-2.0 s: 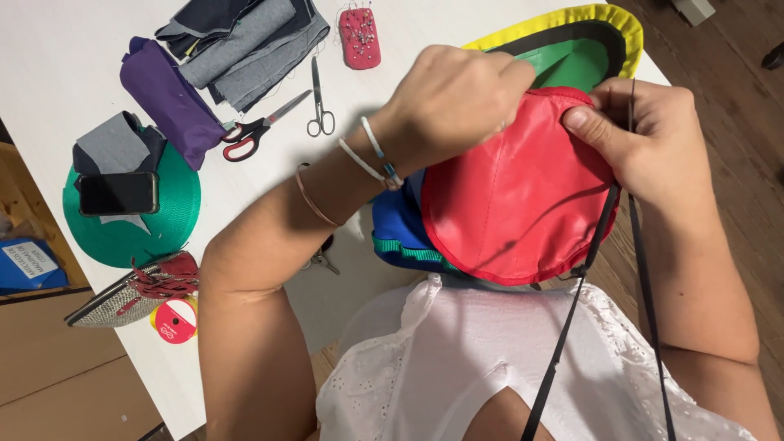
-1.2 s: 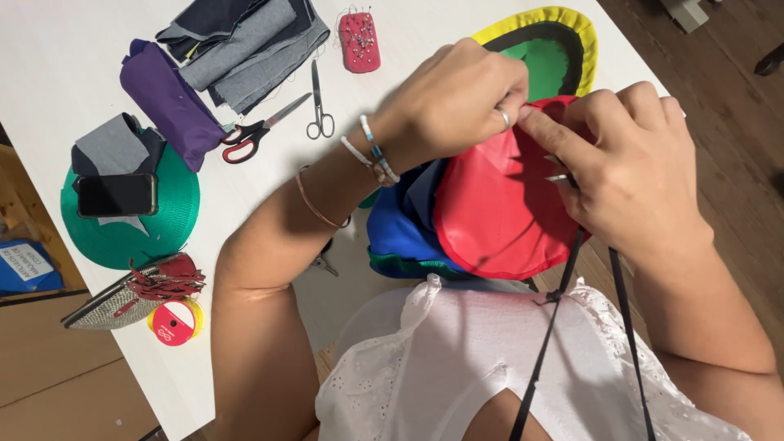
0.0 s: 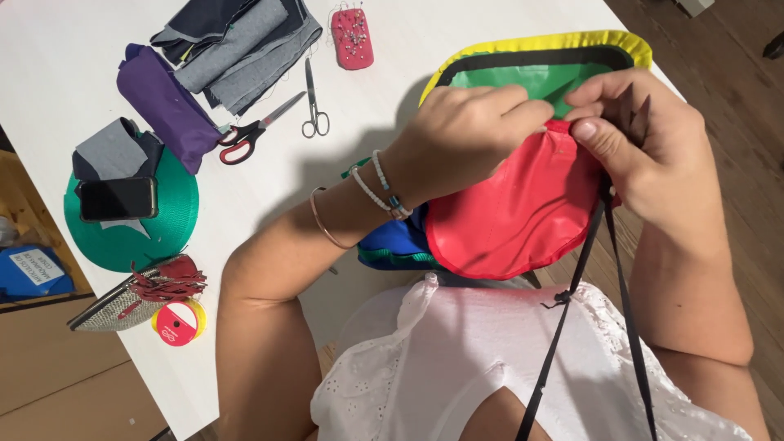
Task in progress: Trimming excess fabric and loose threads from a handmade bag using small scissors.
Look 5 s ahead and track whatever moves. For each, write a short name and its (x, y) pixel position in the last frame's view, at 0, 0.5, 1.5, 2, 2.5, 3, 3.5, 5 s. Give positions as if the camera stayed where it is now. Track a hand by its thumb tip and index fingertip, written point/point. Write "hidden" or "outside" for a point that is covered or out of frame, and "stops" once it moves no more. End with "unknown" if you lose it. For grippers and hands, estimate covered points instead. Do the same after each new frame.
multicolored fabric bag: (508, 165) (506, 157) (478, 140) (464, 134) (464, 136) (469, 136) (480, 137) (454, 133)
small thread snips on black cord: (627, 113) (620, 123) (546, 107) (545, 115) (546, 111) (543, 118) (607, 96) (538, 110)
left hand: (526, 104)/(511, 130) (536, 95)/(522, 109) (508, 88)/(506, 101) (512, 87)/(508, 97) (516, 90)/(516, 100) (526, 99)/(523, 107) (516, 106)/(526, 112) (490, 95)/(499, 108)
right hand: (579, 122)/(577, 100) (596, 104)/(592, 80) (549, 116)/(580, 122) (547, 126)/(580, 124) (547, 120)/(582, 122) (548, 128)/(574, 121) (559, 101)/(571, 120) (546, 123)/(571, 118)

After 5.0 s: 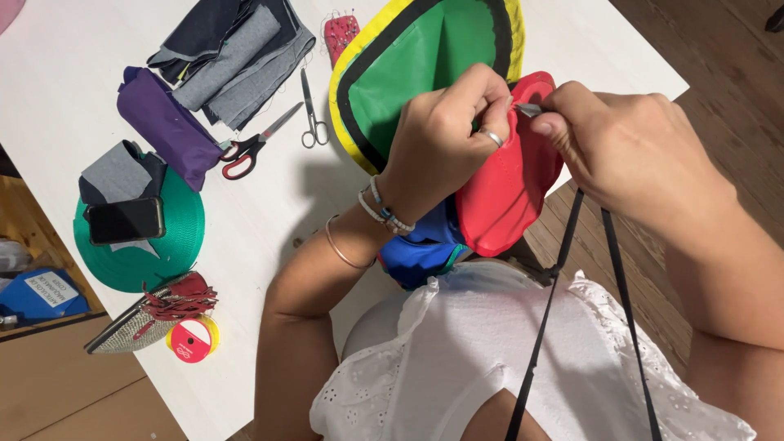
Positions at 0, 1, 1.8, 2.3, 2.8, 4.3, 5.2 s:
multicolored fabric bag: (451, 141) (452, 138) (450, 133) (452, 137) (444, 138) (444, 137) (435, 133)
small thread snips on black cord: (534, 110) (535, 112) (554, 145) (582, 134) (662, 80) (534, 126) (533, 120)
left hand: (484, 100)/(494, 113) (494, 98)/(501, 116) (484, 100)/(495, 112) (488, 102)/(496, 117) (479, 110)/(488, 125) (478, 124)/(487, 125) (493, 102)/(500, 110)
right hand: (543, 123)/(568, 116) (545, 122)/(569, 117) (560, 162)/(567, 140) (611, 136)/(536, 127) (702, 80)/(651, 68) (545, 130)/(561, 140) (545, 124)/(563, 138)

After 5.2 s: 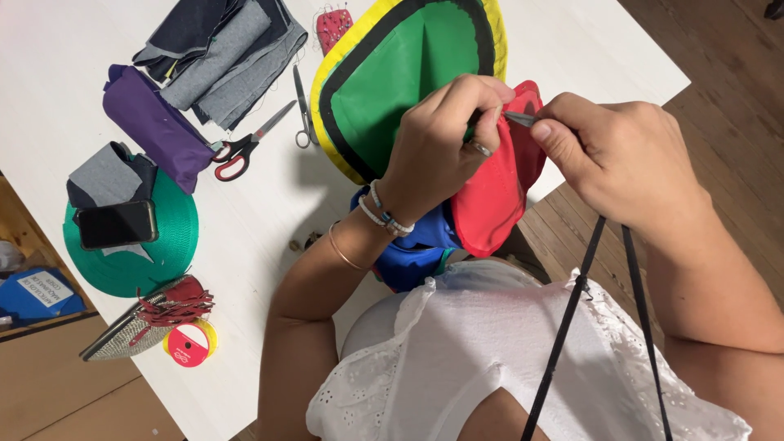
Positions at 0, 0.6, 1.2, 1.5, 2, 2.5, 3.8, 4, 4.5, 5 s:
multicolored fabric bag: (429, 137) (428, 136) (427, 134) (431, 136) (431, 136) (433, 135) (423, 197) (419, 198) (427, 202) (439, 199)
small thread snips on black cord: (528, 120) (529, 123) (531, 127) (531, 126) (525, 127) (533, 128) (524, 143) (515, 142) (517, 126) (534, 167)
left hand: (488, 105)/(496, 112) (481, 107)/(487, 118) (483, 109)/(486, 113) (487, 113)/(488, 119) (492, 116)/(491, 131) (491, 117)/(490, 131) (435, 132)/(438, 143) (441, 138)/(454, 149) (469, 159)/(489, 136) (479, 149)/(487, 159)
right hand: (541, 125)/(559, 138) (543, 129)/(561, 141) (545, 134)/(561, 142) (544, 133)/(567, 144) (540, 131)/(558, 145) (548, 136)/(567, 146) (528, 154)/(508, 135) (525, 153)/(510, 134) (522, 138)/(511, 140) (545, 176)/(573, 174)

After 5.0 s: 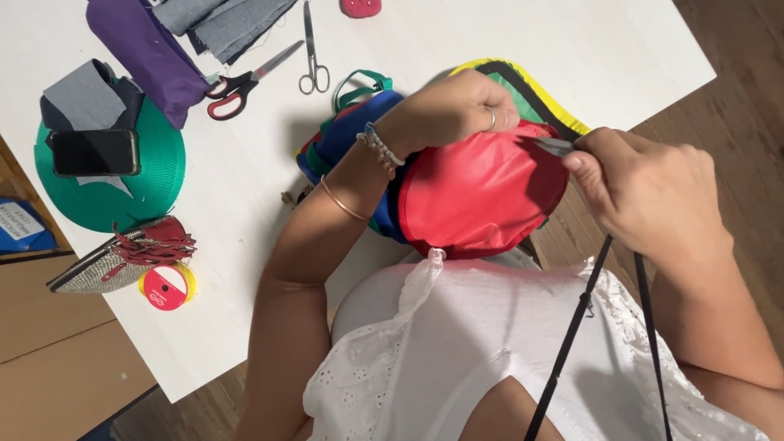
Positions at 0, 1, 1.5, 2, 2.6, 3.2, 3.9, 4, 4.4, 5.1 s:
small thread snips on black cord: (559, 147) (558, 142) (556, 141) (558, 142) (562, 149) (564, 160) (565, 163) (566, 163) (564, 162) (567, 169)
left hand: (503, 119)/(508, 132) (510, 143)/(532, 140) (506, 120)/(479, 146) (509, 121)/(497, 154) (505, 165)/(529, 142) (517, 181)/(537, 158) (525, 176)/(543, 160) (527, 176)/(546, 163) (527, 178)/(539, 180) (536, 188)/(534, 195)
right hand: (570, 157)/(598, 159) (568, 150)/(599, 148) (561, 150)/(595, 150) (563, 153)/(598, 156) (571, 157)/(597, 155) (569, 167)/(608, 168) (577, 171)/(608, 175) (579, 171)/(591, 173) (563, 167)/(600, 163) (573, 174)/(603, 165)

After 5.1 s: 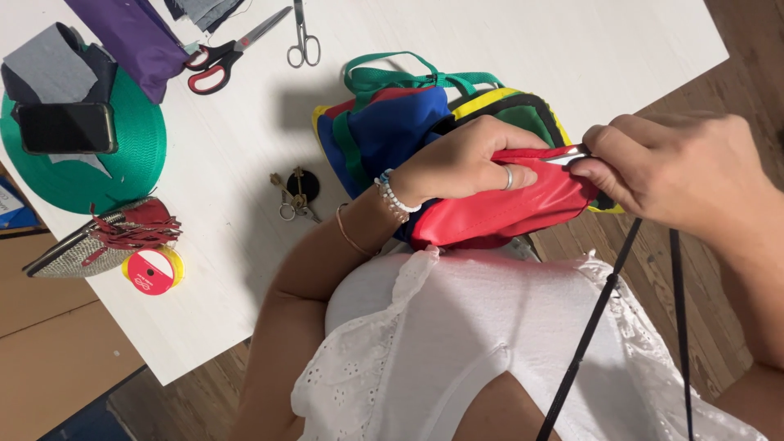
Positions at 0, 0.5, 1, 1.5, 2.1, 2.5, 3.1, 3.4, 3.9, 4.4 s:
multicolored fabric bag: (456, 162) (457, 161) (460, 164) (457, 166) (454, 166) (449, 165) (437, 154) (470, 174) (458, 179) (459, 180)
small thread snips on black cord: (570, 154) (575, 153) (575, 143) (572, 152) (568, 151) (574, 151) (582, 150) (609, 135) (602, 137) (604, 143)
left hand: (537, 175)/(534, 181) (533, 171)/(533, 176) (529, 162)/(531, 171) (518, 163)/(518, 170) (518, 165)/(509, 171) (526, 167)/(552, 135) (454, 119)/(465, 111) (488, 103)/(490, 120) (528, 160)/(551, 131) (526, 162)/(544, 135)
right hand: (576, 160)/(607, 150) (582, 161)/(603, 143) (582, 153)/(596, 138) (568, 147)/(596, 172) (577, 157)/(596, 156) (579, 160)/(597, 158) (582, 175)/(600, 148) (561, 154)/(564, 116) (573, 140)/(583, 174) (584, 137)/(583, 138)

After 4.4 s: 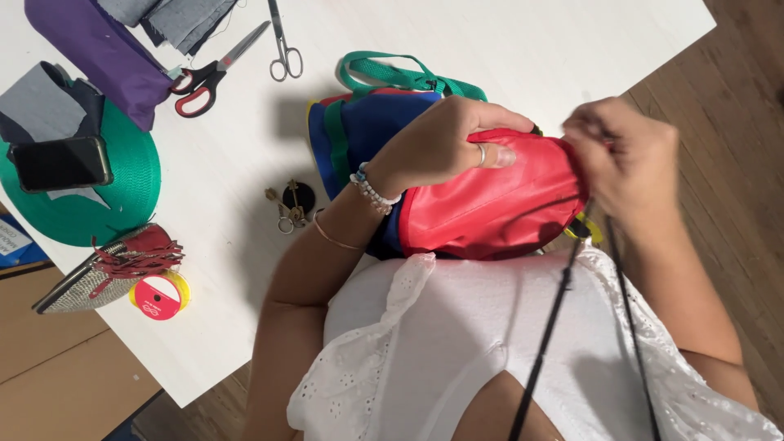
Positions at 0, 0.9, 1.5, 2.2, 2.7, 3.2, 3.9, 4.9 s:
multicolored fabric bag: (447, 181) (449, 176) (455, 178) (459, 175) stops
small thread snips on black cord: (590, 130) (570, 149) (576, 147) (580, 150) (577, 154) stops
left hand: (512, 157)/(529, 128) (512, 151)/(532, 122) (522, 163)/(538, 143) (529, 171)/(547, 140) (515, 166)/(548, 138) (525, 173)/(556, 142) (532, 184)/(561, 148) (528, 178)/(556, 143)
right hand: (570, 126)/(569, 127) (583, 161)/(609, 159) (579, 156)/(596, 152) (583, 154)/(593, 165) (588, 157)/(598, 190) (590, 173)/(604, 170) (588, 173)/(611, 186) (586, 171)/(599, 160)

